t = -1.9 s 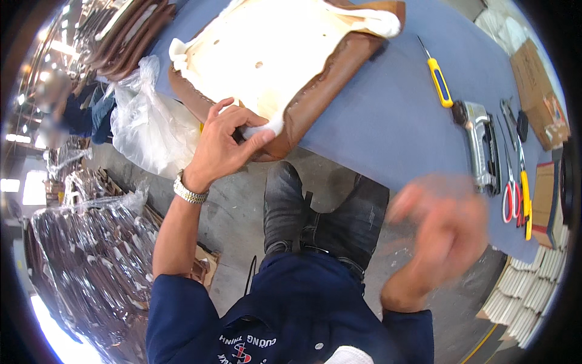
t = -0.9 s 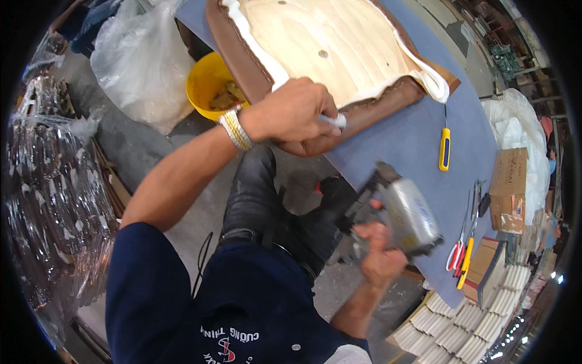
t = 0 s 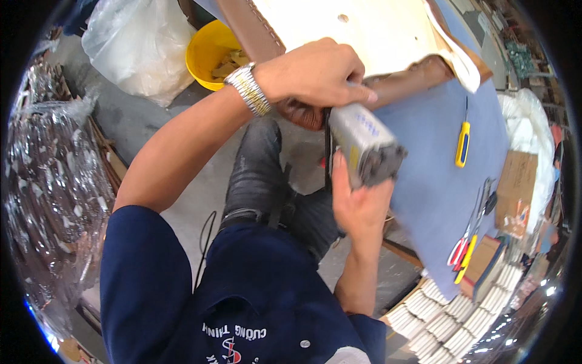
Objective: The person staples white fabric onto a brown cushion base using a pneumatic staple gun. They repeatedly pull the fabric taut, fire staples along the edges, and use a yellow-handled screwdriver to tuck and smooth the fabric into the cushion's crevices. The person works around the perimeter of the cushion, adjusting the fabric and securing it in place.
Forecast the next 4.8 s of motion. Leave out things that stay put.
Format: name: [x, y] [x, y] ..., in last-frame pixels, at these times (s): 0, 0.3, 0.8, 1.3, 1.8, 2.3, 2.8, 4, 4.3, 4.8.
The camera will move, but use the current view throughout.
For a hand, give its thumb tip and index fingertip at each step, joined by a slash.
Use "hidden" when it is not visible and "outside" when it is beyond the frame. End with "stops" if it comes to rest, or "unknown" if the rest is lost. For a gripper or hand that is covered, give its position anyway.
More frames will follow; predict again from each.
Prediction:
brown cushion with white underside: [350, 32] [338, 23] [335, 19] [328, 31] [340, 18] [349, 25] [420, 72] [366, 47] [328, 10] [360, 23]
silver pneumatic staple gun: [361, 146] [355, 203] [366, 163] [361, 147] [360, 145] [342, 225] [331, 209] [471, 236] [469, 194] [468, 203]
yellow and blue screwdriver: [464, 139] [464, 139] [464, 139] [464, 139] [464, 139] [464, 139] [464, 139] [464, 139] [464, 139] [517, 156]
left hand: [370, 99]/[344, 86] [327, 92]/[302, 71] [319, 89]/[303, 80] [323, 93]/[306, 87] [329, 59]/[324, 48] [293, 42]/[289, 33] [428, 109]/[418, 114] [279, 71]/[292, 68] [204, 4]/outside outside
right hand: [334, 164]/[341, 151] [335, 208]/[343, 192] [340, 177]/[350, 157] [333, 169]/[341, 154] [338, 155]/[341, 145] [322, 232]/[321, 224] [315, 222]/[321, 211] [454, 238]/[470, 234] [467, 178]/[474, 173] [503, 167]/[509, 148]

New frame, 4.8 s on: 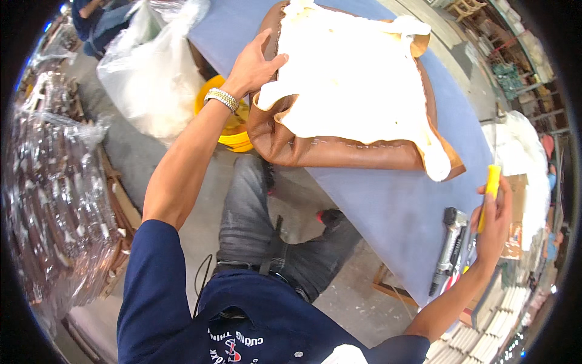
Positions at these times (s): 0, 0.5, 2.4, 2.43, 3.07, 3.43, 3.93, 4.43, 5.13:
brown cushion with white underside: [346, 82] [363, 93] [353, 97] [353, 97] [355, 94] [358, 93] [358, 98] [356, 103] [355, 93]
yellow and blue screwdriver: [491, 184] [367, 185] [345, 209] [344, 212] [361, 259] [367, 226] [369, 199] [341, 216] [324, 211]
left hand: [288, 55]/[267, 30] [306, 55]/[291, 33] [292, 61]/[290, 45] [291, 60]/[289, 45] [297, 58]/[293, 42] stops
right hand: [482, 197]/[487, 177] [381, 218]/[380, 185] [350, 214]/[345, 199] [350, 213]/[341, 199] [352, 273]/[360, 255] [362, 245]/[375, 219] [373, 231]/[368, 198] [338, 229]/[342, 211] [335, 215]/[322, 198]

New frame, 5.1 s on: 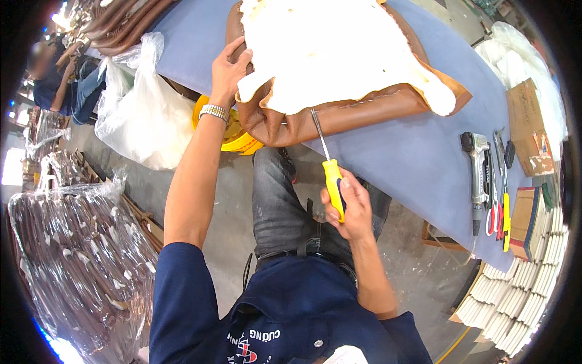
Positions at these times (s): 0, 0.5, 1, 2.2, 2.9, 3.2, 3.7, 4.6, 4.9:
brown cushion with white underside: [323, 56] [341, 65] [370, 71] [347, 75] stops
silver pneumatic staple gun: [479, 167] [479, 167] [479, 167] [416, 189] [400, 175] [401, 171] [394, 185] [395, 195] [388, 190]
yellow and blue screwdriver: [333, 177] [354, 233] [452, 245] [492, 180] stops
left hand: [252, 49]/[246, 40] [275, 70]/[258, 55] [347, 132]/[344, 108] [361, 123]/[343, 121] [362, 126]/[347, 126] [362, 125]/[343, 120] [352, 128]/[341, 122] stops
right hand: [345, 177]/[328, 165] [362, 235]/[352, 226] [445, 262]/[457, 240] [397, 201]/[409, 181] [378, 190]/[385, 173] [385, 184]/[392, 164] [374, 200]/[386, 175] [375, 207]/[388, 185] [361, 206]/[371, 190]

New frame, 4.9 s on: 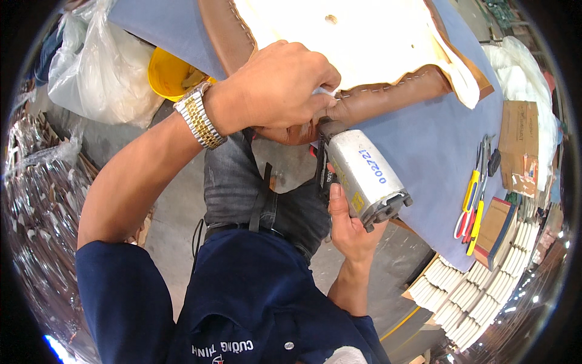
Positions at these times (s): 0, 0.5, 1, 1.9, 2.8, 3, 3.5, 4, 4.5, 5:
brown cushion with white underside: [332, 35] [332, 35] [369, 28] [341, 26] [345, 36] [340, 33] [326, 36] [326, 39] [325, 47] [322, 40]
silver pneumatic staple gun: [359, 177] [363, 170] [430, 206] [434, 205] [404, 254] [392, 227] [394, 204] [397, 236] [401, 208] [393, 243]
left hand: [329, 101]/[319, 88] [333, 87]/[328, 79] [358, 69]/[357, 52] outside [374, 150]/[382, 133] [381, 144]/[382, 132] [382, 140]/[390, 143] [389, 143]/[394, 139] [389, 144]/[395, 141] [381, 144]/[382, 133]
right hand: [324, 193]/[340, 175] [334, 187]/[349, 168] [450, 212]/[447, 193] [450, 216]/[449, 196] [394, 273]/[408, 241] [369, 245]/[392, 215] [369, 213]/[385, 188] [385, 247]/[398, 220] [383, 221]/[389, 196] [376, 253]/[388, 226]

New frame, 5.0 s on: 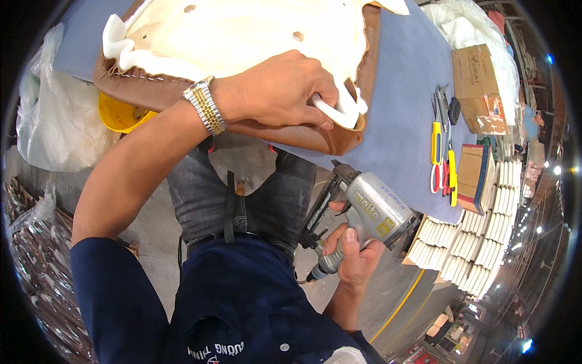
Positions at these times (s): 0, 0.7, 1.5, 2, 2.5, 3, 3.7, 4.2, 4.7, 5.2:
brown cushion with white underside: [241, 36] [252, 46] [262, 23] [252, 31] [234, 40] [231, 47] [226, 36] [224, 41] [221, 45] [215, 39]
silver pneumatic staple gun: [364, 214] [358, 183] [327, 213] [345, 192] [354, 196] [352, 183] [324, 216] [330, 205] [325, 193] [375, 204]
left hand: [322, 119]/[321, 108] [321, 119]/[324, 114] [295, 134]/[267, 108] [309, 107]/[296, 94] [309, 100]/[314, 94] [313, 106]/[312, 101] [277, 135]/[261, 102] [290, 107]/[280, 98] [283, 110]/[276, 109] [273, 104]/[265, 97]
right hand: [348, 228]/[355, 199] [336, 199]/[346, 166] [313, 236]/[323, 205] [314, 214]/[340, 177] [328, 211]/[342, 174] [324, 198]/[324, 174] [304, 240]/[315, 207] [297, 225]/[314, 187] [291, 208]/[306, 176] [360, 227]/[371, 199]

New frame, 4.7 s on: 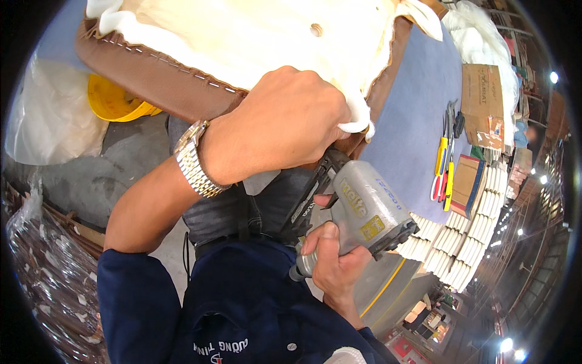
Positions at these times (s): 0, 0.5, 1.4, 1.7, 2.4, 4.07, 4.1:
brown cushion with white underside: [259, 38] [261, 33] [306, 12] [303, 12] [311, 20] [324, 22] [326, 21]
silver pneumatic staple gun: [356, 209] [397, 220] [410, 123] stops
yellow and blue screwdriver: [442, 152] [446, 151] [451, 149] [373, 223] [378, 199] [321, 197] [330, 204]
left hand: [328, 127]/[318, 123] [321, 122]/[312, 112] [304, 128]/[299, 107] [317, 108]/[284, 90] [312, 117]/[298, 107] [315, 148]/[305, 103] [313, 144]/[300, 100]
right hand: [329, 225]/[342, 193] [386, 242]/[395, 216] [444, 156]/[450, 154] [374, 239]/[385, 219] [380, 224]/[375, 203] [325, 211]/[314, 197] [338, 212]/[325, 194]

